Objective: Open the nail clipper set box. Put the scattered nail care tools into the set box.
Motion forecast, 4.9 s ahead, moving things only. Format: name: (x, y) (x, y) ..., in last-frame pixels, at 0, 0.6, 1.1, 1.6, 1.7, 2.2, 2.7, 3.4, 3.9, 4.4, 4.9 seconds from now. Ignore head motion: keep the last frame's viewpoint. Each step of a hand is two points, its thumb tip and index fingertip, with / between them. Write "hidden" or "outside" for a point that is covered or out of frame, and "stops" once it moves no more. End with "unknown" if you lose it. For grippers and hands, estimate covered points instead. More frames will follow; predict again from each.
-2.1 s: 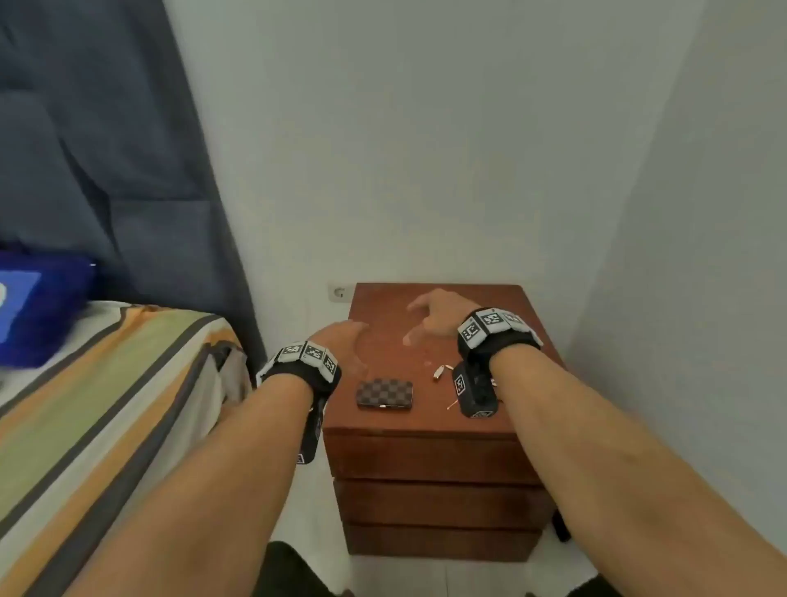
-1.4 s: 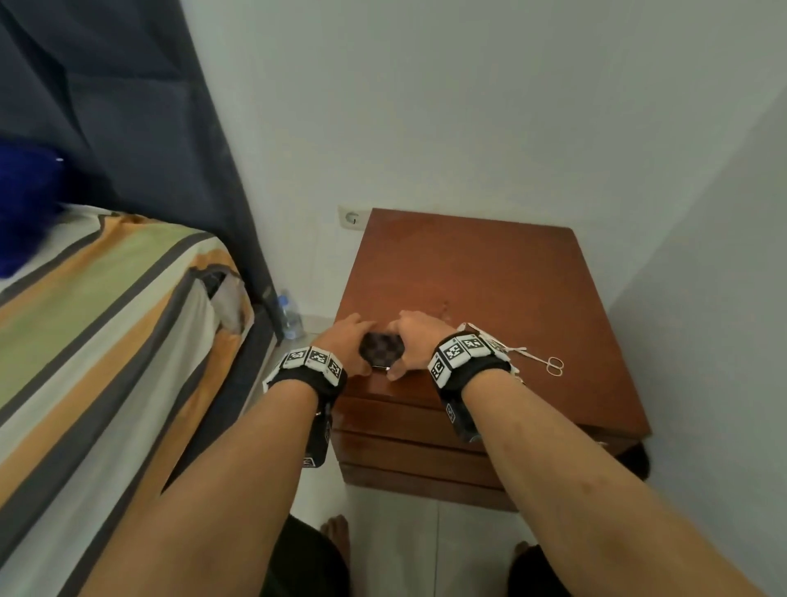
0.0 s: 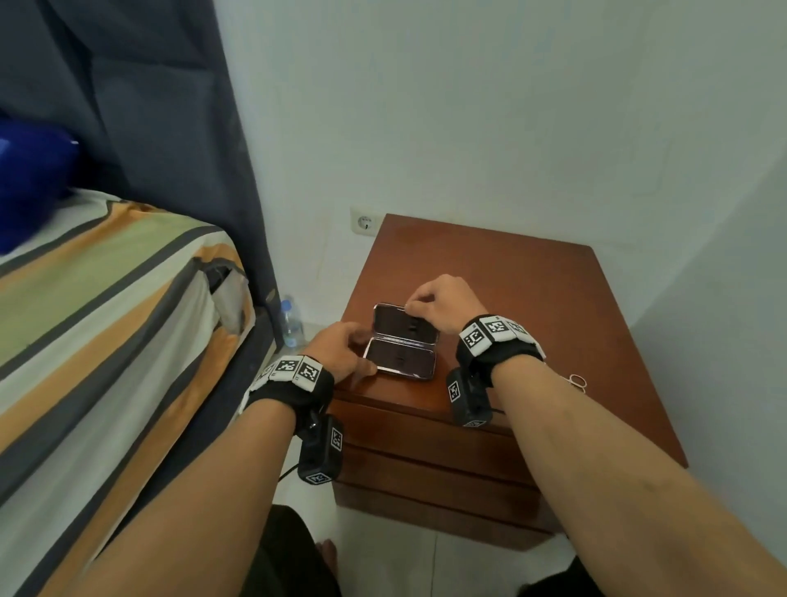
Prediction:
checkered manicure set case: (402, 342) (412, 356) stops
slim silver nail clipper: hidden hidden hidden (519, 392) (519, 392) (480, 349) (435, 342) (423, 343) (426, 358) stops
left hand: (374, 373)/(372, 334) (407, 400)/(372, 345) (386, 392)/(373, 323) (389, 387)/(381, 324) (389, 390)/(382, 327) (391, 389)/(375, 327) (389, 380)/(374, 327) (399, 380)/(381, 326) stops
right hand: (408, 306)/(406, 311) (444, 343)/(436, 343) (454, 355)/(453, 350) (535, 401)/(530, 388) (529, 410)/(525, 388) (490, 352)/(482, 347) (455, 326)/(432, 335) (427, 339)/(410, 331) (428, 346)/(415, 336) (495, 331)/(491, 332) (505, 349)/(505, 343)

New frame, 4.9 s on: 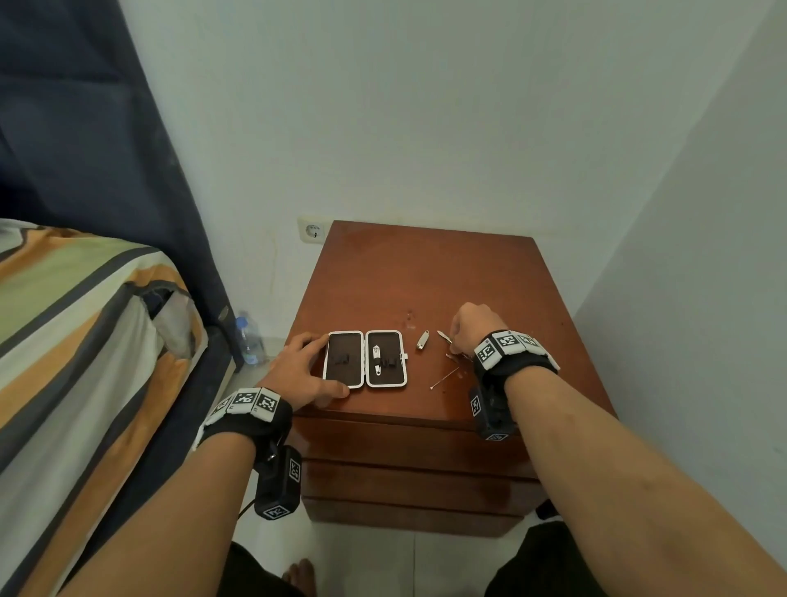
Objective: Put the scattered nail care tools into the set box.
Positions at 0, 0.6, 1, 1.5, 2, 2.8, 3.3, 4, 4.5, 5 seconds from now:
wide silver nail clipper: (423, 340) (411, 343) (402, 346) (391, 349) (396, 345) (396, 350) (395, 358) stops
small silver scissors: (512, 369) (512, 369) (512, 369) (512, 369) (512, 369) (512, 369) (512, 369) (512, 369) (517, 371) (515, 338)
right hand: (455, 344)/(455, 339) (417, 334)/(424, 328) (391, 321)/(401, 320) (386, 343)/(396, 333) (385, 334)/(399, 323) (385, 341)/(393, 332) (383, 346)/(387, 343) (490, 343)/(487, 336) (518, 382)/(527, 368) (519, 338)/(518, 331)

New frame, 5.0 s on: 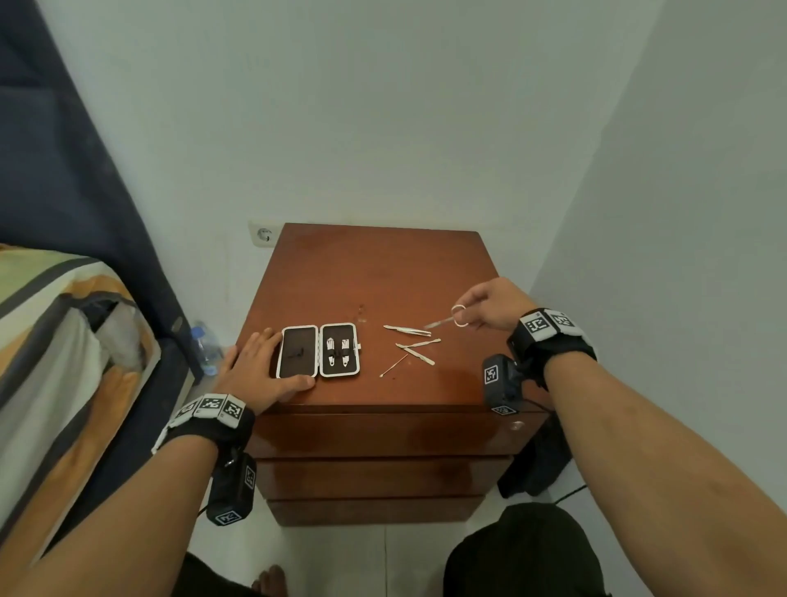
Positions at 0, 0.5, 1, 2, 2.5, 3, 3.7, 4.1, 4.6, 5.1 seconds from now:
small silver scissors: (448, 319) (349, 314) (332, 319) (335, 340) stops
silver tweezers: (408, 330) (408, 330) (408, 330) (408, 330) (408, 330) (408, 330) (408, 330) (403, 331) (327, 317) (311, 322)
right hand: (458, 321)/(457, 315) (359, 297)/(351, 296) (344, 303)/(331, 306) (338, 326)/(332, 325) (346, 326)/(333, 335) (346, 327)/(333, 337) (423, 329)/(414, 330) (420, 330)/(418, 332) (338, 320)/(342, 316) (320, 303)/(304, 311)

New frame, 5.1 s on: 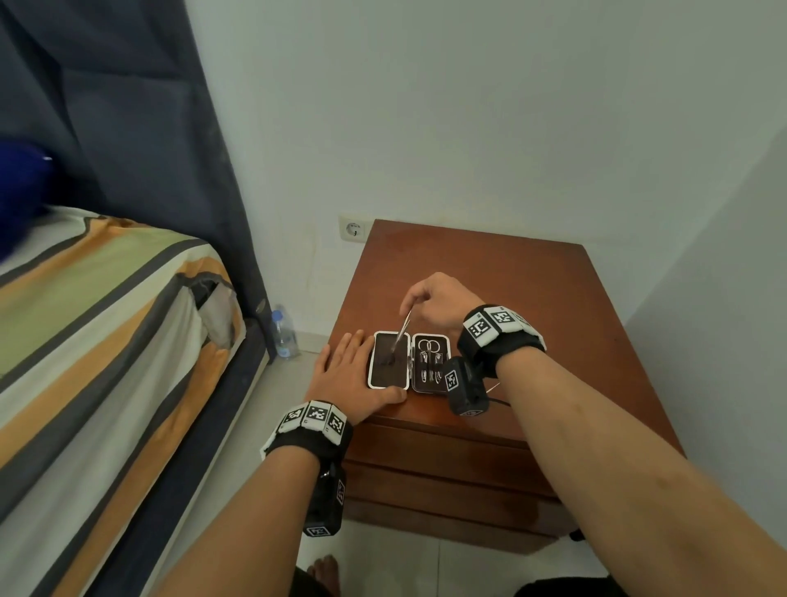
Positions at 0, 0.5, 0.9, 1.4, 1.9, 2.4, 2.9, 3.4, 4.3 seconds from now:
silver tweezers: (402, 330) (393, 335) (394, 342) (392, 354) (391, 355) stops
thin metal cuticle pusher: (528, 371) (528, 371) (528, 371) (528, 371) (528, 371) (528, 371) (528, 371) (493, 355) (428, 326)
right hand: (418, 313)/(402, 320) (409, 312)/(387, 319) (389, 319)/(384, 320) (382, 334)/(386, 326) (388, 367)/(389, 331) (388, 374)/(390, 335) (528, 366)/(506, 357) (525, 369)/(512, 370) (419, 308)/(419, 313)

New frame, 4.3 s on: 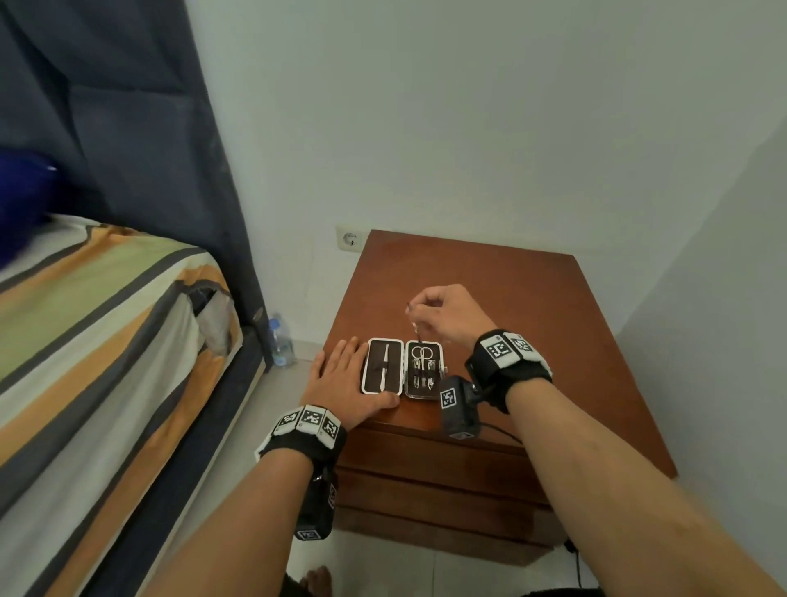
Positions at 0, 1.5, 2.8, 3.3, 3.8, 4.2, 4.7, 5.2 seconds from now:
thin metal cuticle pusher: (417, 331) (392, 347) (393, 359) (391, 366) stops
flat metal nail file: hidden hidden hidden hidden hidden hidden (493, 379) (473, 349)
right hand: (411, 315)/(410, 320) (398, 340)/(388, 333) (387, 361)/(393, 327) (385, 374)/(386, 334) (387, 376)/(389, 353) (434, 346)/(432, 319) (504, 384)/(490, 369) (476, 347)/(471, 354)

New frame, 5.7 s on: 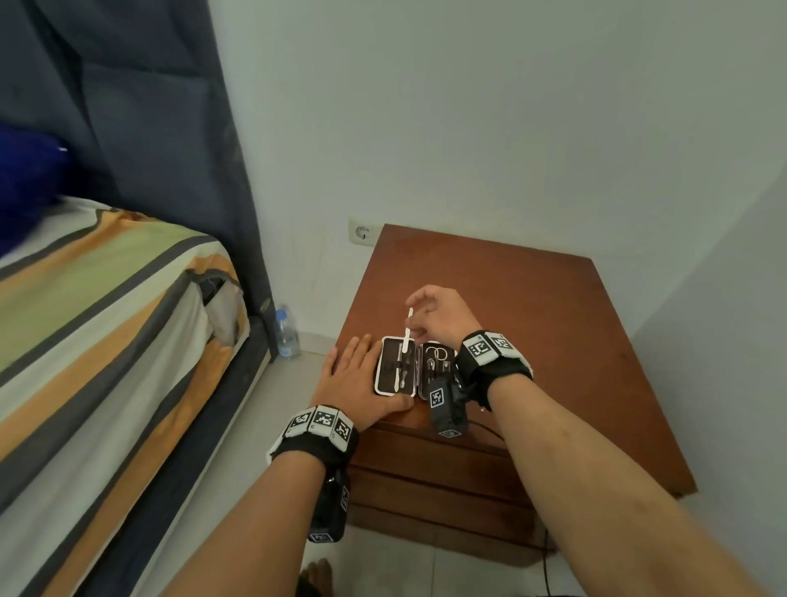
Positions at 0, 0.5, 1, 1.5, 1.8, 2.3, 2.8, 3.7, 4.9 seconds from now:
flat metal nail file: (407, 331) (396, 342) (394, 347) (398, 346) (390, 358) (389, 363) stops
thin metal ear pick: (495, 399) (495, 399) (495, 399) (495, 399) (495, 399) (495, 399) (495, 399) (495, 399) (489, 372)
right hand: (411, 327)/(409, 312) (394, 330)/(396, 320) (392, 336)/(392, 326) (398, 332)/(400, 324) (389, 343)/(390, 334) (382, 361)/(389, 341) (386, 375)/(388, 348) (516, 390)/(489, 371) (476, 346)/(472, 356)

